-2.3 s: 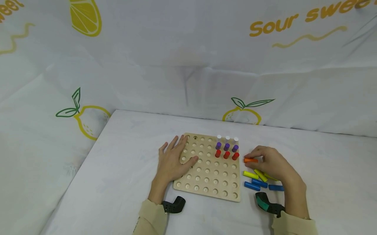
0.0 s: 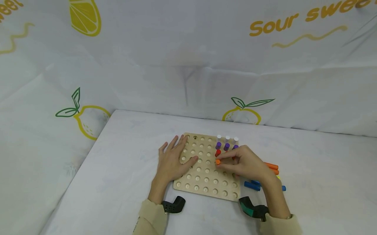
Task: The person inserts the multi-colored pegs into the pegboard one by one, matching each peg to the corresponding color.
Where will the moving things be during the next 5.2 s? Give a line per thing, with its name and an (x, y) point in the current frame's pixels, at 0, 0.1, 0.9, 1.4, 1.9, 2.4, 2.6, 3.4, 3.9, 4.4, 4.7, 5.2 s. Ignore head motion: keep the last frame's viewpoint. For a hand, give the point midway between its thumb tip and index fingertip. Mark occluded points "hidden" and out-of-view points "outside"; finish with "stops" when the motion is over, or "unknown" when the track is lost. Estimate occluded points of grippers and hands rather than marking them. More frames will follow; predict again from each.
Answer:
orange peg: (271, 166) (271, 166) (271, 166) (271, 166) (271, 166) (270, 166) (270, 166) (269, 165) (267, 162) (265, 158) (265, 157) (262, 154)
right hand: (222, 167) (221, 167) (220, 166) (221, 166) (223, 165) (240, 162) (251, 160) (275, 164) (271, 163) (267, 160) (267, 160) (265, 156)

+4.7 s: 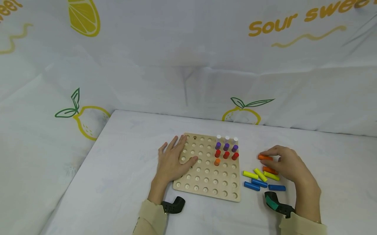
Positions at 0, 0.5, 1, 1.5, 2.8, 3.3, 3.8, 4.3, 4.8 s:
orange peg: (265, 157) (262, 155) (257, 153) (250, 155) (230, 162) (227, 163) stops
right hand: (267, 160) (265, 156) (260, 157) (254, 160) (233, 168) (231, 168) stops

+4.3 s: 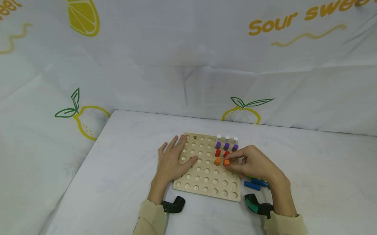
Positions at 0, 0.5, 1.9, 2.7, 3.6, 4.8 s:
orange peg: (271, 170) (271, 170) (271, 170) (269, 169) (266, 163) (254, 159)
right hand: (230, 168) (230, 167) (270, 165) (271, 168) (264, 166) (255, 162)

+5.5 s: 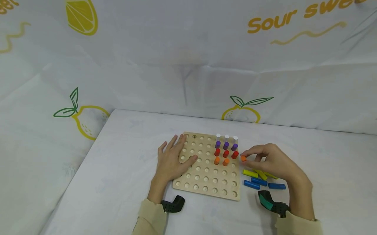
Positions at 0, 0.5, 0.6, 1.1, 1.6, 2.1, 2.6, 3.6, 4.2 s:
orange peg: (243, 159) (237, 160) (237, 161) (235, 162) stops
yellow peg: (250, 173) (250, 173) (250, 173) (250, 173) (250, 173) (250, 173) (250, 173) (249, 165) (249, 164)
right hand: (248, 163) (242, 164) (242, 164) (239, 166) (240, 166) (240, 168) (247, 168) (250, 170) (247, 168)

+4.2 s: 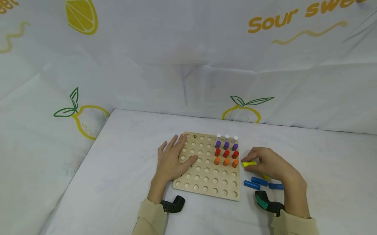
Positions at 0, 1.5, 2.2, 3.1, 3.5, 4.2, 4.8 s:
yellow peg: (249, 164) (241, 159) (236, 159) (219, 170) stops
right hand: (247, 168) (245, 163) (238, 164) (222, 175) stops

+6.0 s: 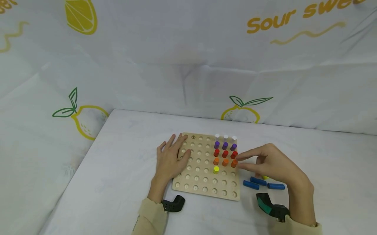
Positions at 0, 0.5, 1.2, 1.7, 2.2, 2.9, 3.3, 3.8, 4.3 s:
yellow peg: (265, 177) (265, 177) (262, 172) (255, 164) (254, 163) (246, 162) (243, 171) (232, 174) (228, 173)
right hand: (242, 166) (259, 168) (262, 170) (257, 167) (255, 167) (249, 166) (248, 174) (237, 177) (231, 177)

